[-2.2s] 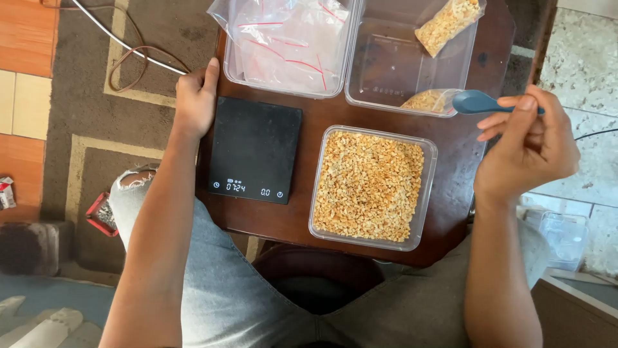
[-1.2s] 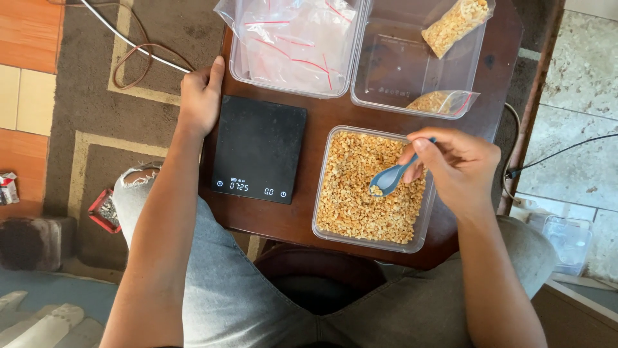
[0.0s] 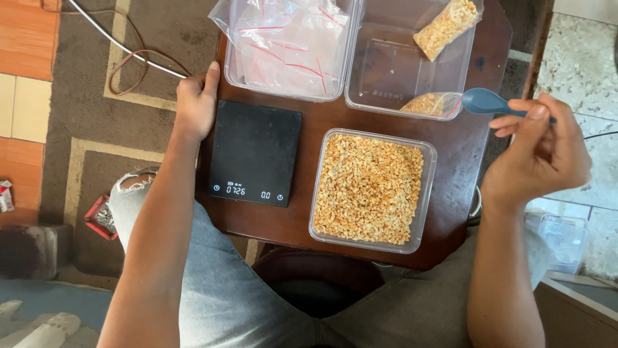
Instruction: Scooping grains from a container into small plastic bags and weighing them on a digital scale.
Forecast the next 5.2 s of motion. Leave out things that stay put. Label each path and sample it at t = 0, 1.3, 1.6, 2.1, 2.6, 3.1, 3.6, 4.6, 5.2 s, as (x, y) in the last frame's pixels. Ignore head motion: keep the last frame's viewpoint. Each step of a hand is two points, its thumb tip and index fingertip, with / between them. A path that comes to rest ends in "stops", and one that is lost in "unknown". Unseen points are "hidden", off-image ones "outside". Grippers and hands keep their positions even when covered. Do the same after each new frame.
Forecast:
blue plastic spoon: (502, 106) (413, 154) (416, 150) (500, 111) (498, 109) (376, 182) (408, 159) (502, 112) (402, 157)
left hand: (213, 68)/(219, 83) (213, 68)/(220, 91) (214, 68)/(220, 85) (213, 68)/(220, 94) (213, 68)/(220, 83) (212, 67)/(222, 99) (213, 69)/(220, 86) stops
right hand: (542, 103)/(543, 93) (440, 128)/(435, 122) (443, 127)/(439, 119) (558, 96)/(552, 91) (555, 98)/(551, 90) (386, 169)/(376, 167) (433, 135)/(429, 125) (551, 100)/(542, 93) (429, 142)/(425, 133)

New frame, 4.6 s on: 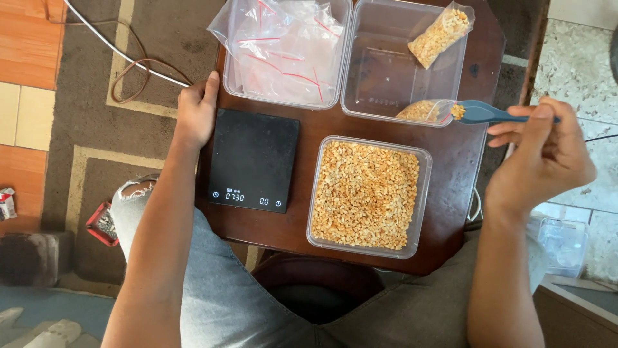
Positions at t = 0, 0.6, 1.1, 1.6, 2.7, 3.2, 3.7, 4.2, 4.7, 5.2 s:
blue plastic spoon: (496, 115) (399, 161) (392, 176) (429, 151) (375, 172) (394, 167) (408, 156) (498, 115) (410, 156) (379, 181)
left hand: (213, 77)/(221, 93) (216, 77)/(222, 93) (213, 75)/(223, 106) (213, 77)/(221, 99) (213, 74)/(222, 106) (214, 75)/(224, 106) (211, 77)/(220, 93) (212, 78)/(220, 99) (214, 76)/(221, 96) (213, 75)/(223, 106)
right hand: (543, 103)/(535, 97) (425, 145)/(421, 137) (416, 147)/(410, 142) (465, 124)/(461, 116) (391, 161)/(381, 157) (420, 144)/(412, 141) (439, 136)/(433, 127) (552, 106)/(549, 99) (442, 145)/(435, 144) (400, 159)/(394, 152)

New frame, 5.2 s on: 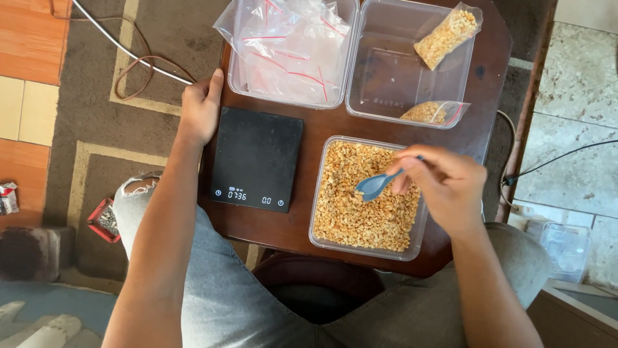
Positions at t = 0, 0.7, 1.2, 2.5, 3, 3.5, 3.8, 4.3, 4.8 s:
blue plastic spoon: (383, 181) (490, 120) (476, 125) (506, 116) (405, 153) (398, 172) (413, 160) (502, 115) (497, 116)
left hand: (217, 73)/(226, 104) (216, 74)/(224, 91) (215, 75)/(224, 94) (217, 76)/(223, 91) (215, 74)/(223, 97) (216, 73)/(226, 105) (215, 74)/(222, 89) (214, 74)/(222, 96) (215, 75)/(223, 96)
right hand: (405, 159)/(398, 153) (547, 111)/(544, 102) (505, 130)/(505, 123) (558, 110)/(551, 104) (428, 145)/(426, 144) (422, 149)/(418, 142) (441, 139)/(438, 131) (557, 106)/(548, 102) (538, 112)/(537, 104)

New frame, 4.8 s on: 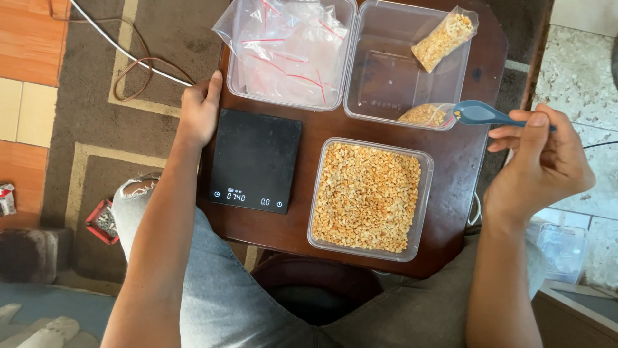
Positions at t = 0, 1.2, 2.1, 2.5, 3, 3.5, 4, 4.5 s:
blue plastic spoon: (497, 117) (395, 181) (502, 119) (497, 115) (394, 166) (392, 181) (411, 164) (499, 117)
right hand: (538, 113)/(537, 105) (416, 154)/(410, 147) (557, 109)/(553, 102) (541, 112)/(541, 104) (415, 154)/(411, 146) (411, 159)/(409, 150) (439, 140)/(434, 131) (552, 108)/(547, 102)

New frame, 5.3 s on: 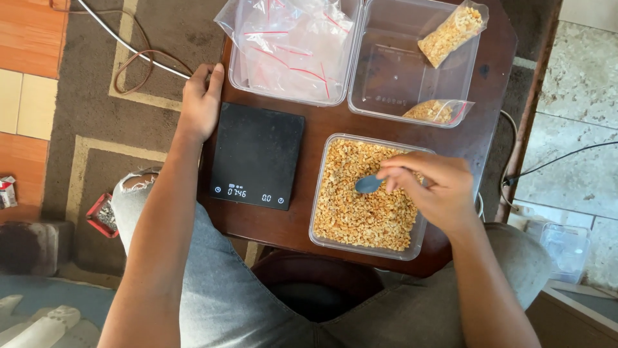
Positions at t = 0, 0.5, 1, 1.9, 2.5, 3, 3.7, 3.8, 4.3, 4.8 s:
blue plastic spoon: (379, 181) (410, 168) (448, 146) (424, 155) (400, 174) (502, 120) (385, 180) (379, 187) (460, 136) (500, 117)
left hand: (217, 69)/(224, 76) (218, 69)/(224, 83) (219, 70)/(217, 51) (218, 72)/(220, 50) (219, 70)/(220, 63) (218, 70)/(223, 78) (219, 70)/(219, 48) stops
right hand: (390, 171)/(387, 159) (436, 143)/(431, 133) (487, 121)/(483, 114) (459, 144)/(452, 142) (424, 151)/(421, 141) (562, 111)/(557, 105) (395, 167)/(395, 155) (388, 173)/(382, 162) (509, 115)/(507, 110) (524, 124)/(528, 118)

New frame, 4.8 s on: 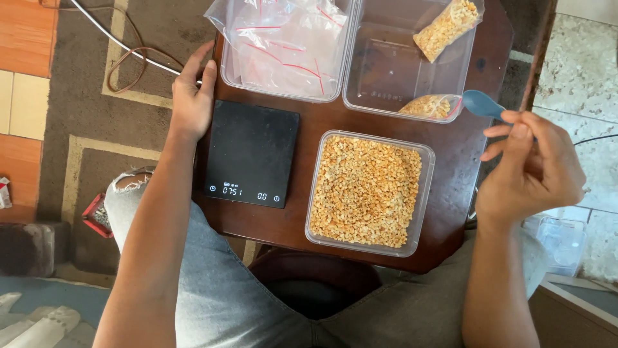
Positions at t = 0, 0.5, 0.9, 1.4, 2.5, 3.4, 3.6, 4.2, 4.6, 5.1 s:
blue plastic spoon: (498, 111) (383, 188) (440, 146) (499, 111) (416, 158) (447, 138) (384, 176) (407, 169) (498, 119) (456, 137)
left hand: (211, 68)/(212, 45) (210, 66)/(209, 55) (212, 67)/(218, 69) (211, 67)/(210, 44) stops
right hand: (523, 118)/(526, 112) (394, 173)/(391, 160) (485, 123)/(481, 115) (530, 115)/(533, 106) (448, 132)/(446, 120) (479, 131)/(479, 125) (395, 162)/(392, 148) (433, 142)/(427, 133) (561, 107)/(557, 100) (496, 130)/(494, 123)

